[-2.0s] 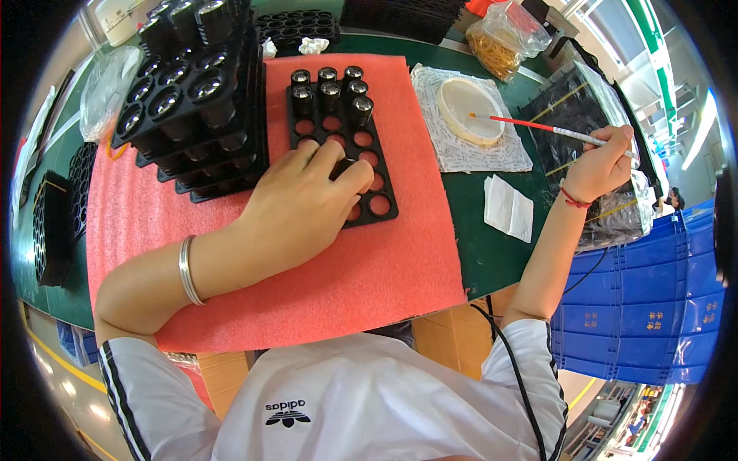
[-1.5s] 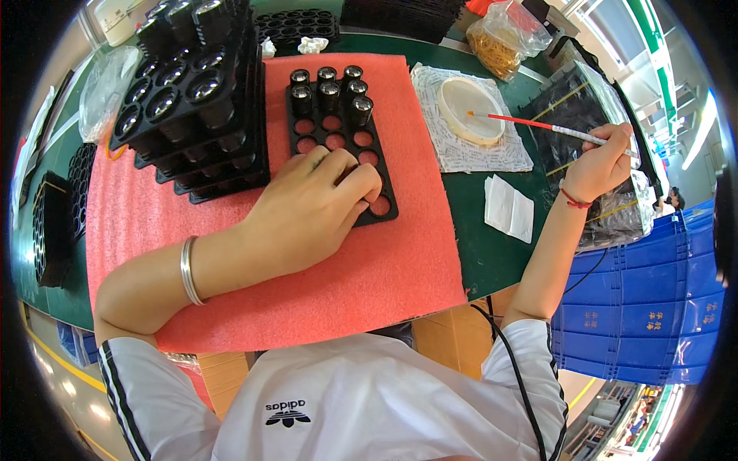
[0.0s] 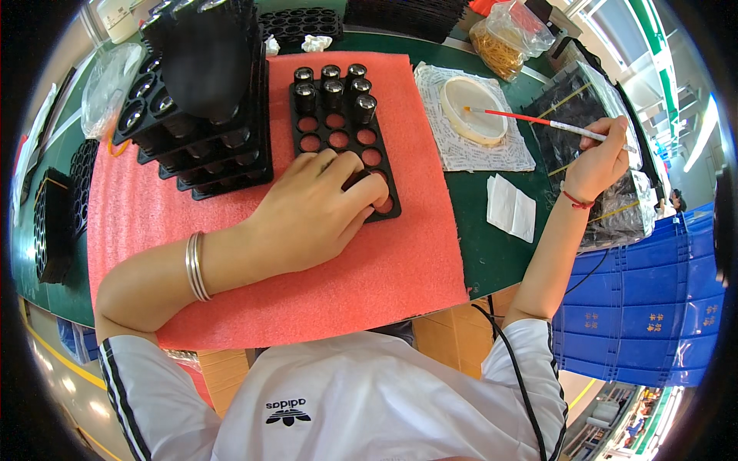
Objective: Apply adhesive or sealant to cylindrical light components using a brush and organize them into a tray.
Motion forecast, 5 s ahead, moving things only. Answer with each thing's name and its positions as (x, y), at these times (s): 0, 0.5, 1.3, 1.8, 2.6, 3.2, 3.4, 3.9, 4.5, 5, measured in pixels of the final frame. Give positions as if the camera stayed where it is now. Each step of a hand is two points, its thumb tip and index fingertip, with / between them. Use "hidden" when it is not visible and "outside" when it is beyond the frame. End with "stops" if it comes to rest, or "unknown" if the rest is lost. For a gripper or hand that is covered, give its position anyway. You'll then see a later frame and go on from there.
red and white brush: (550, 123) (550, 122) (543, 119) (558, 130) (542, 116) (517, 106) (481, 122) (481, 117) (508, 102) (501, 96)
black cylindrical light component: hidden (354, 178) (354, 174) (356, 174) (353, 174) (358, 136) (357, 133) (356, 133) (359, 130) (414, 227)
right hand: (624, 121)/(593, 132) (623, 120)/(593, 131) (625, 125)/(593, 131) (632, 133)/(601, 140) (609, 115)/(584, 126) (623, 118)/(600, 126) (607, 115)/(582, 127) (602, 115)/(576, 123) (623, 126)/(600, 128) (599, 108)/(580, 114)

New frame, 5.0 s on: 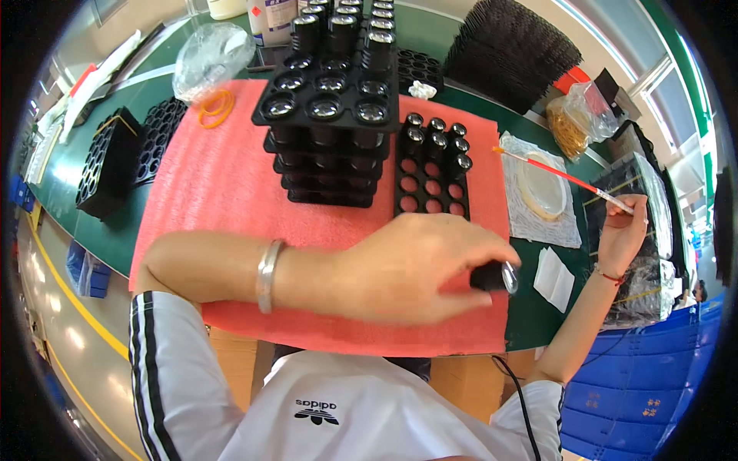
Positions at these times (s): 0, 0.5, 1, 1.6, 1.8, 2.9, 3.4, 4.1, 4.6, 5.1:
red and white brush: (567, 177) (573, 182) (572, 184) (572, 191) (571, 193) (571, 199) (572, 202) stops
black cylindrical light component: (494, 277) outside (344, 8) (343, 45) (339, 44) stops
left hand: (479, 292)/(510, 258) outside (348, 19)/outside (339, 62)/(337, 14) (346, 63)/(339, 15) (347, 60)/(340, 10) (353, 62)/(332, 8) (342, 64)/(343, 14) (346, 62)/(328, 23) (354, 62)/(341, 17)

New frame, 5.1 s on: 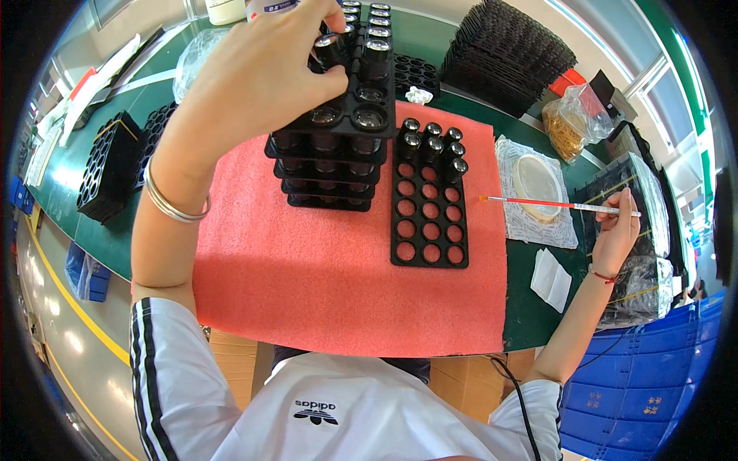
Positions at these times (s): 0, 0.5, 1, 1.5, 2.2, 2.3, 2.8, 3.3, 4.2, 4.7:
left hand: (350, 69)/(338, 24) (352, 69)/(335, 21) (352, 65)/(335, 16) (346, 65)/(331, 15) (344, 61)/(334, 13) (346, 67)/(333, 18) (341, 62)/(329, 7) (338, 67)/(326, 24) (439, 278)/(475, 232) (435, 232)/(434, 161)

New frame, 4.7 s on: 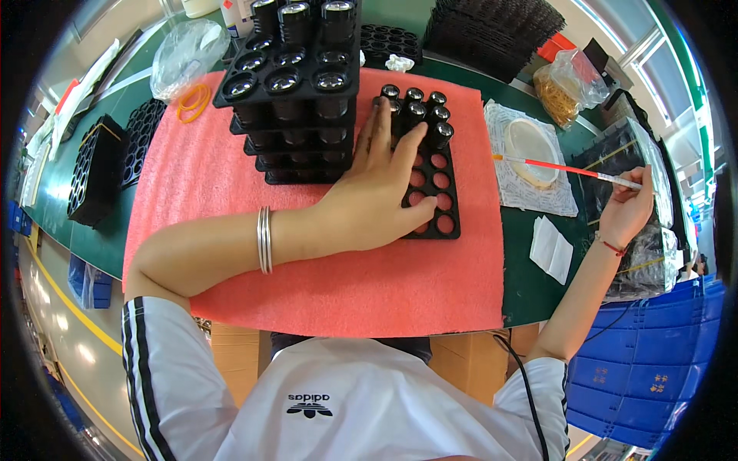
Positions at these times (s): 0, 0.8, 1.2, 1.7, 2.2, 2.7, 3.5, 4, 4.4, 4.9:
red and white brush: (573, 169) (590, 163) (606, 175) (597, 179) (584, 162) (591, 169) (572, 181) (564, 179) (544, 181) (541, 187)
black cylindrical light component: (393, 114) (388, 119) (407, 137) (455, 176) (446, 195) (451, 197) (451, 195) (454, 210) (452, 226) (454, 236)
left hand: (423, 202)/(417, 127) (442, 192)/(427, 121) (409, 135)/(429, 129) (442, 179)/(444, 165) (456, 221)/(457, 184) (462, 231)/(454, 189) (465, 229)/(457, 184) (463, 244)/(463, 202) (462, 255)/(467, 220) (461, 262)/(465, 230)
right hand: (649, 171)/(636, 174) (662, 185)/(641, 180) (661, 187)/(636, 180) (662, 188)/(631, 188) (664, 182)/(642, 190) (655, 172)/(639, 185) (654, 168)/(636, 184) (648, 164)/(630, 180) (634, 157)/(618, 172) (619, 153)/(600, 167)

